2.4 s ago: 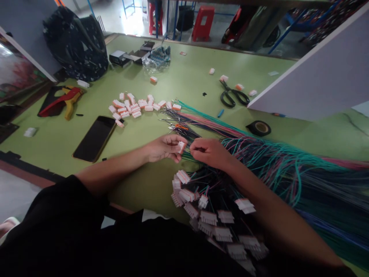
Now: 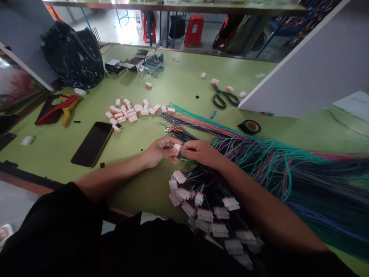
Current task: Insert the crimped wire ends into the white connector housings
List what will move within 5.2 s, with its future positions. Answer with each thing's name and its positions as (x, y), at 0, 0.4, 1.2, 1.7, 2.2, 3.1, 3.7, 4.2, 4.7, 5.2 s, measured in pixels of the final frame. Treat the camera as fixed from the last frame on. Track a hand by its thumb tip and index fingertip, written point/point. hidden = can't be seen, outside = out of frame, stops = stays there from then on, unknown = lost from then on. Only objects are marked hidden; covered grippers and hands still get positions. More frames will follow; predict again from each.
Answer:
dark crimped wire: hidden hidden (200, 140) (196, 137) (193, 134) (184, 147) (183, 148) (183, 149) (181, 150) hidden
right hand: (184, 151)/(185, 156) (198, 141)/(194, 144) (207, 143)/(202, 144) (200, 141)/(198, 141) (196, 138)/(193, 133) (188, 148)/(188, 152) (188, 150)/(188, 154) (187, 148)/(186, 155) (181, 150)/(181, 158) (201, 136)/(198, 139)

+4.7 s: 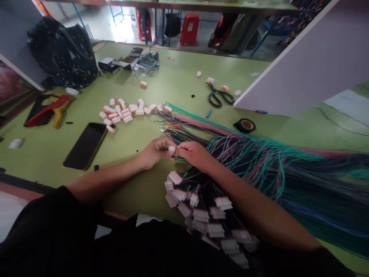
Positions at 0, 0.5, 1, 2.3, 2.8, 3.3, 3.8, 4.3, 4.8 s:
dark crimped wire: hidden hidden (193, 133) (181, 148) (178, 148) (177, 148) (178, 149) (180, 149) hidden
right hand: (177, 150)/(177, 158) (197, 136)/(194, 138) (199, 134)/(196, 137) (185, 146)/(184, 149) (182, 148)/(180, 152) (181, 148)/(180, 153) (180, 148)/(178, 154) (182, 146)/(183, 153) (201, 130)/(198, 129)

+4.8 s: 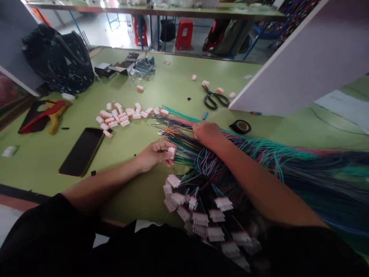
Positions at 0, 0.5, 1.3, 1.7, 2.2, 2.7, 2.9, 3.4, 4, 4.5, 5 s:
dark crimped wire: (192, 127) (219, 122) (195, 129) (180, 144) (178, 149) (176, 151) (176, 151) hidden hidden hidden hidden
pink crimped wire: hidden hidden hidden hidden hidden hidden hidden (205, 128) (209, 115) (179, 148) (177, 149)
right hand: (198, 132)/(195, 131) (224, 124)/(223, 130) (203, 136)/(196, 131) (183, 145)/(181, 149) (183, 149)/(183, 153) (179, 150)/(178, 154) (179, 151)/(179, 155) (211, 129)/(209, 132) (212, 117)/(206, 116) (183, 147)/(182, 150) (181, 148)/(181, 153)

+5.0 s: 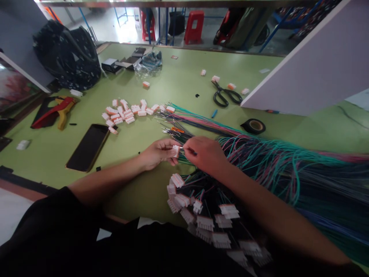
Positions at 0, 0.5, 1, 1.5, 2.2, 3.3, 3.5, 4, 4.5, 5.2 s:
white connector housing: (176, 151) (177, 152) (178, 155) (178, 154) (176, 154) (176, 153) (176, 154) (177, 155) (189, 143) (212, 132)
teal crimped wire: hidden hidden (214, 118) (198, 126) (168, 143) (183, 151) (183, 152) (183, 152) hidden hidden
left hand: (180, 153)/(180, 148) (182, 154)/(182, 150) (182, 157)/(184, 153) (181, 157)/(182, 151) (180, 156)/(179, 152) (180, 155)/(182, 149) (180, 156)/(182, 151) (182, 157)/(183, 152) (189, 148)/(194, 141) (221, 146)/(226, 157)
right hand: (187, 148)/(186, 153) (186, 149)/(186, 153) (214, 126)/(209, 128) unknown

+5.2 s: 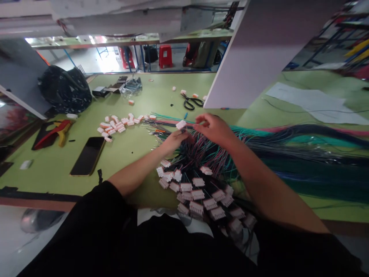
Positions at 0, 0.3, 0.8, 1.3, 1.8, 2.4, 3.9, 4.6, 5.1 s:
white connector housing: (181, 125) (190, 125) (198, 126) (197, 127) (192, 126) (190, 126) (193, 130) (197, 127) (192, 129)
black tape roll: (214, 120) (214, 120) (214, 120) (214, 120) (212, 120) (198, 143) (189, 126) (192, 147) (183, 129)
left hand: (189, 133)/(192, 139) (192, 138)/(192, 140) (191, 139)/(186, 138) (192, 143)/(186, 141) (190, 140)/(184, 139) (190, 140)/(184, 139) (192, 136)/(186, 139) (189, 140)/(186, 138) (187, 134)/(182, 129)
right hand: (190, 130)/(189, 126) (184, 126)/(185, 126) (190, 121)/(195, 125) (191, 122)/(195, 127) (211, 123)/(210, 124) (194, 142)/(194, 145) (192, 134)/(186, 138) (190, 131)/(192, 131) (186, 133)/(186, 133)

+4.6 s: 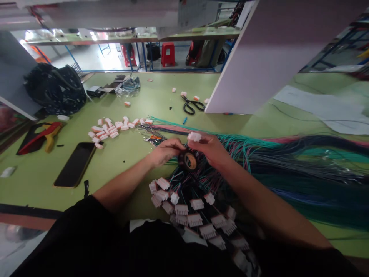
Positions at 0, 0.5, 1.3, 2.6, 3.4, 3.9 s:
white connector housing: (194, 137) (189, 139) (184, 135) (170, 140) (164, 132) (171, 136)
black tape roll: (188, 160) (178, 139) (188, 159) (184, 150) (201, 132) hidden
left hand: (185, 153)/(181, 149) (183, 145)/(178, 138) (182, 150)/(180, 149) (172, 145)/(172, 147) (171, 147)/(175, 145) (183, 150)/(178, 156)
right hand: (186, 142)/(188, 141) (182, 142)/(183, 142) (178, 139)/(184, 138) (176, 146)/(178, 147) (196, 127)/(195, 133) unknown

